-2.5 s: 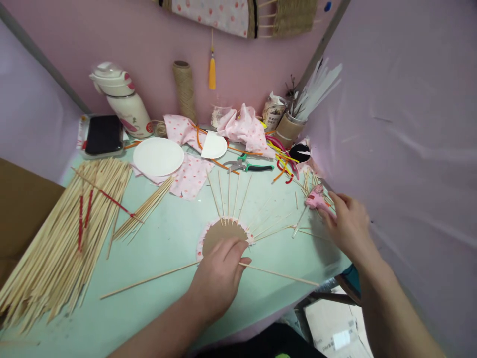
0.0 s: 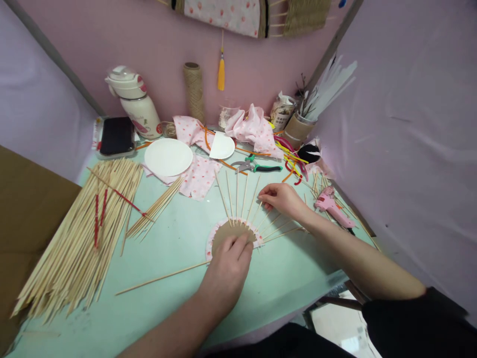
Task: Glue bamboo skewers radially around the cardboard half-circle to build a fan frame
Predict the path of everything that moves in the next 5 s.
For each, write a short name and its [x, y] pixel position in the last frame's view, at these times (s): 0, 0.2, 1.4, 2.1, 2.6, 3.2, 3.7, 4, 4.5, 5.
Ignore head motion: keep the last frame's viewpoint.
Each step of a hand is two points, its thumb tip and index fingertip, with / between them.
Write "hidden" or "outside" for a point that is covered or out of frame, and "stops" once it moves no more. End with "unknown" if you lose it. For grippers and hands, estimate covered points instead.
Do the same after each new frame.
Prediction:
pink hot glue gun: [330, 206] [330, 206] [330, 206] [330, 206] [330, 206] [330, 206] [330, 206] [333, 204] [334, 204] [374, 209]
left hand: [243, 254]/[254, 244] [243, 255]/[255, 243] [241, 252]/[251, 243] [244, 252]/[251, 243] [243, 252]/[251, 242] [242, 251]/[251, 243] [239, 252]/[251, 242] [245, 252]/[255, 243] [262, 237]/[260, 245] [258, 206]/[254, 211]
right hand: [259, 197]/[259, 199] [259, 197]/[259, 199] [256, 212]/[256, 215] [255, 218]/[259, 213] [254, 216]/[259, 214] [253, 217]/[256, 213] [318, 196]/[316, 193] [331, 215]/[334, 209] [328, 208]/[332, 206] [366, 218]/[357, 209]

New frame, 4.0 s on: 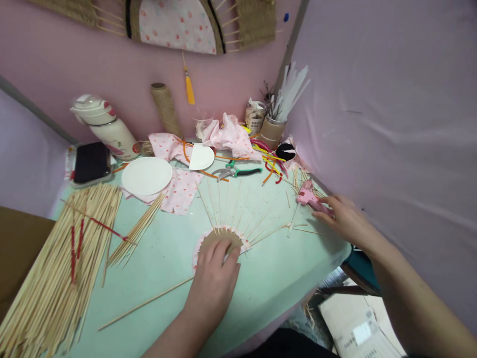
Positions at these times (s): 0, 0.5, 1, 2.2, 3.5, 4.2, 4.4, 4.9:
pink hot glue gun: [310, 198] [312, 198] [342, 198] [341, 214] [434, 233] [292, 240] [280, 241] [272, 238]
bamboo skewer: [247, 213] [247, 213] [247, 213] [256, 208] [247, 209] stops
left hand: [231, 260]/[241, 250] [246, 243]/[244, 251] [241, 212]/[239, 217] [251, 217]/[250, 222] [325, 197]/[325, 201] [220, 250]/[226, 252] [220, 250]/[226, 250] [220, 249]/[225, 257]
right hand: [312, 209]/[315, 202] [309, 203]/[313, 199] [339, 207]/[333, 200] [336, 222]/[323, 230] [395, 239]/[376, 230] [298, 246]/[301, 270] [283, 247]/[288, 269] [277, 243]/[284, 264]

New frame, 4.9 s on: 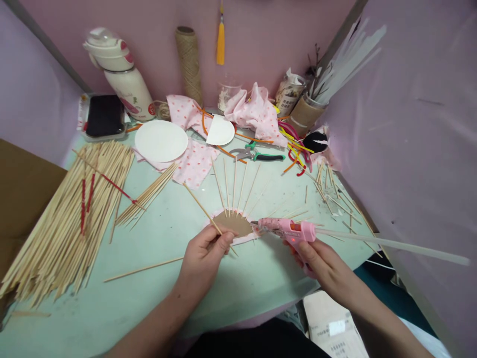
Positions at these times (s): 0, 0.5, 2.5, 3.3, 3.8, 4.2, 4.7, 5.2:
pink hot glue gun: [292, 232] [290, 232] [336, 208] [356, 206] stops
bamboo skewer: [210, 219] [211, 219] [211, 220] [274, 252] [269, 209] [267, 206] [265, 203] [272, 202]
left hand: [231, 232]/[234, 240] [231, 232]/[232, 245] [233, 233]/[233, 244] [281, 254]/[277, 268] [236, 225]/[245, 227] [240, 230]/[247, 233] [240, 229]/[248, 221] [240, 229]/[248, 224]
right hand: [295, 238]/[295, 259] [293, 240]/[296, 260] [335, 220]/[333, 206] [282, 248]/[264, 244] [274, 202]/[272, 206] [270, 200]/[269, 206] [268, 200]/[265, 202] [304, 182]/[297, 185]

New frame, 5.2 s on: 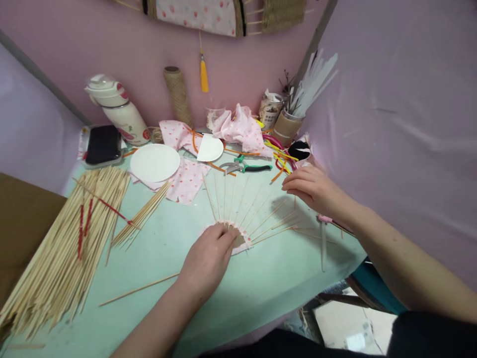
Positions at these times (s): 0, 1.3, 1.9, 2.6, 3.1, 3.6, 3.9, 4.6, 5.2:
left hand: [232, 241]/[241, 236] [237, 227]/[249, 232] [229, 226]/[241, 229] [252, 199]/[250, 201] [262, 198]/[257, 192] [230, 230]/[238, 232] [238, 234]/[243, 223] [231, 241]/[235, 239] [231, 241]/[237, 231]
right hand: [287, 190]/[281, 193] [267, 197]/[268, 201] [262, 196]/[256, 197] [276, 191]/[271, 195] [274, 196]/[267, 197] [246, 256]/[243, 241] [247, 247]/[246, 231] [246, 212]/[245, 216] [244, 214]/[245, 220]

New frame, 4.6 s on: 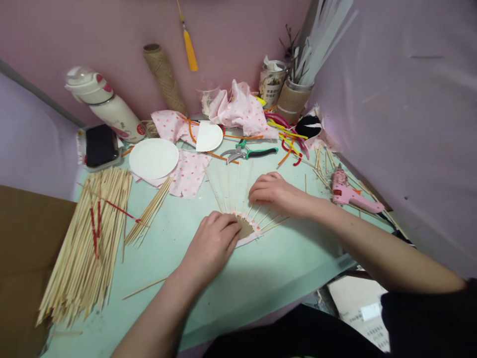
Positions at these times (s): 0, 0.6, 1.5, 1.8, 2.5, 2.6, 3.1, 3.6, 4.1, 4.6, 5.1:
left hand: [238, 232]/[243, 229] [238, 232]/[244, 222] [239, 232]/[246, 225] [239, 233]/[247, 224] [239, 233]/[246, 225] [240, 233]/[246, 225] [240, 234]/[246, 226] [240, 234]/[246, 226] [240, 234]/[246, 227] [238, 233]/[245, 227] [245, 241]/[252, 228]
right hand: [252, 201]/[252, 205] [249, 203]/[251, 209] [250, 205]/[252, 210] [265, 204]/[257, 207] [258, 210]/[259, 213] [257, 209]/[260, 213] [254, 213]/[260, 215] stops

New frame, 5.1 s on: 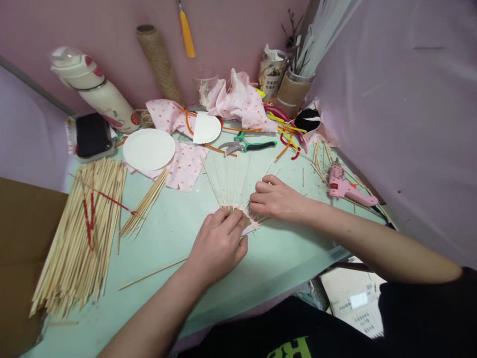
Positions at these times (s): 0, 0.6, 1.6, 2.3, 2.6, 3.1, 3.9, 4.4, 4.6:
right hand: [251, 205]/[258, 208] [251, 205]/[259, 208] [298, 160]/[293, 156] [277, 172]/[264, 168] [273, 173]/[261, 168] [273, 177]/[260, 170] [296, 170]/[280, 161] [296, 170]/[282, 161] [293, 176]/[278, 166]

